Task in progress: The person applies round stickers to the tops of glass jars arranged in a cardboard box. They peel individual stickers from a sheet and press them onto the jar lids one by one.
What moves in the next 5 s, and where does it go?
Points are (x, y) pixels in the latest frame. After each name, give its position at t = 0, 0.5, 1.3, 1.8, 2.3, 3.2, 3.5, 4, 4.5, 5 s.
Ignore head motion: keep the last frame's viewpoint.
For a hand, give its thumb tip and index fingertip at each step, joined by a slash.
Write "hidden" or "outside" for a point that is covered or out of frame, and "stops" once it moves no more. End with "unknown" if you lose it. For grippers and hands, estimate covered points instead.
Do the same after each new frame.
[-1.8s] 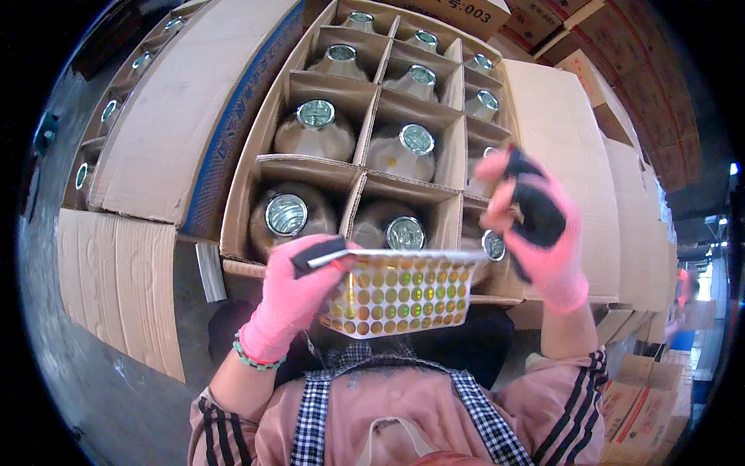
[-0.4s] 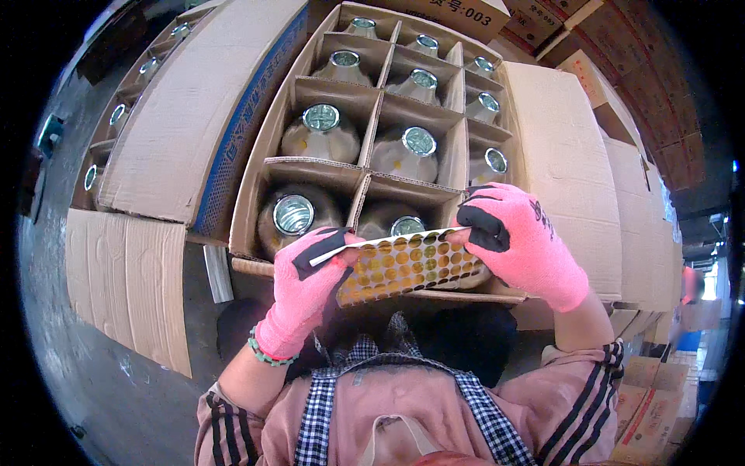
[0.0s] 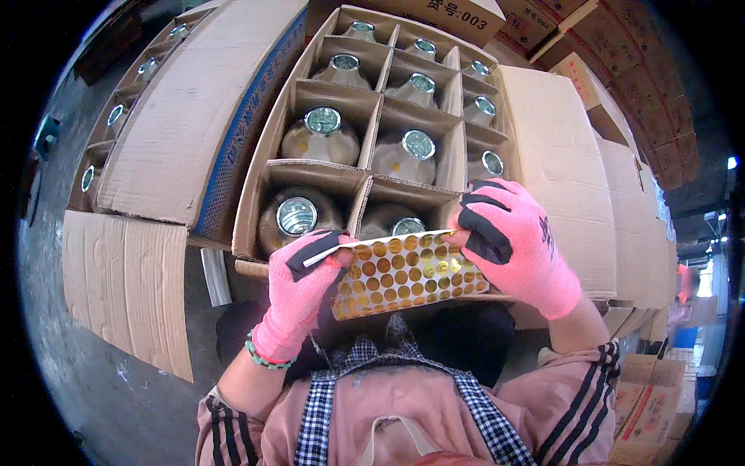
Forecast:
sheet of round gold stickers: (405, 274) (407, 275) (405, 273) (412, 267) (406, 266) (395, 261) (399, 268) (406, 264) stops
left hand: (341, 262)/(348, 243) (343, 257)/(349, 239) (342, 255)/(349, 239) (340, 250)/(346, 233) (341, 253)/(348, 233) (348, 250)/(352, 234) (342, 246)/(347, 229) (345, 245)/(346, 230) stops
right hand: (459, 242)/(462, 223) (460, 252)/(454, 231) (460, 255)/(451, 232) (492, 110)/(497, 105) (476, 109)/(470, 97) (436, 234)/(440, 218) (441, 244)/(429, 221) (457, 204)/(458, 195) (406, 92)/(404, 81) (426, 87)/(429, 80)

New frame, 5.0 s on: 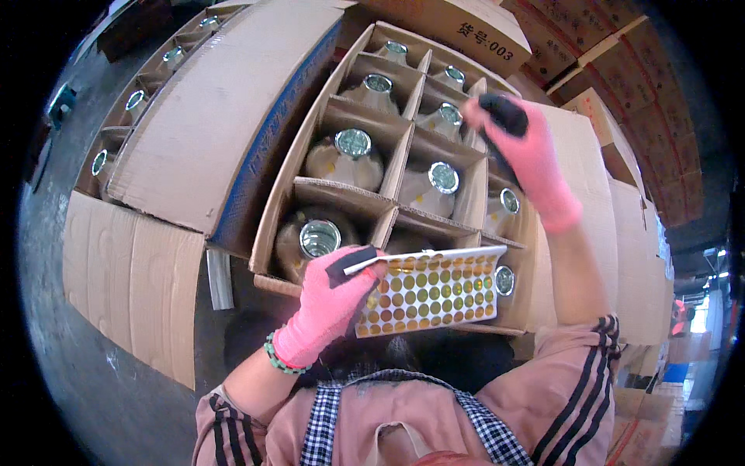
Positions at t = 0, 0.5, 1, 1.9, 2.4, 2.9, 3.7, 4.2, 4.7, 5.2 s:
sheet of round gold stickers: (431, 291) (423, 299) (420, 304) (427, 294) (424, 277) (413, 298) (415, 317) (401, 296) (408, 283) (417, 273)
left hand: (376, 271)/(381, 257) (383, 282)/(386, 265) (374, 280)/(376, 262) (383, 283)/(394, 267) (376, 270)/(382, 251) (376, 289)/(378, 273) (344, 288)/(346, 264) (335, 275)/(332, 259) (350, 278)/(346, 257) (353, 269)/(343, 246)
right hand: (472, 127)/(473, 119) (463, 268)/(461, 254) (463, 282)/(455, 262) (371, 98)/(371, 87) (387, 74)/(397, 66) (446, 277)/(454, 262) (443, 297)/(442, 280) (534, 106)/(538, 108) (491, 102)/(491, 97) (496, 78)/(503, 74)

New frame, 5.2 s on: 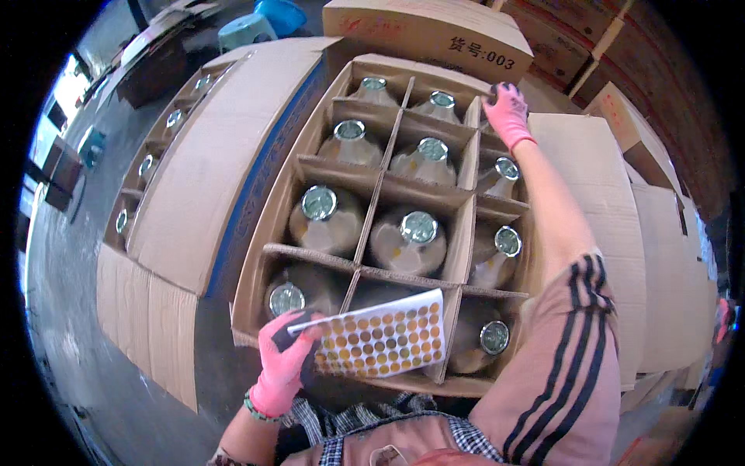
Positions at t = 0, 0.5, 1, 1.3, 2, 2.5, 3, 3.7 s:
sheet of round gold stickers: (380, 338) (358, 339) (357, 341) (362, 336) (385, 330) (384, 330) (355, 331) (349, 332)
left hand: (312, 334)/(303, 313) (321, 326)/(321, 309) (314, 323)/(319, 305) (311, 320)/(317, 304) (325, 325)/(329, 316) (330, 322)/(331, 312) (325, 315)/(329, 304) (320, 311)/(326, 304)
right hand: (485, 98)/(494, 91) (373, 312)/(374, 296) (369, 322)/(360, 305) (373, 315)/(357, 300) (435, 110)/(436, 98) (442, 80)/(450, 68) (355, 309)/(361, 294) (368, 310)/(348, 298)

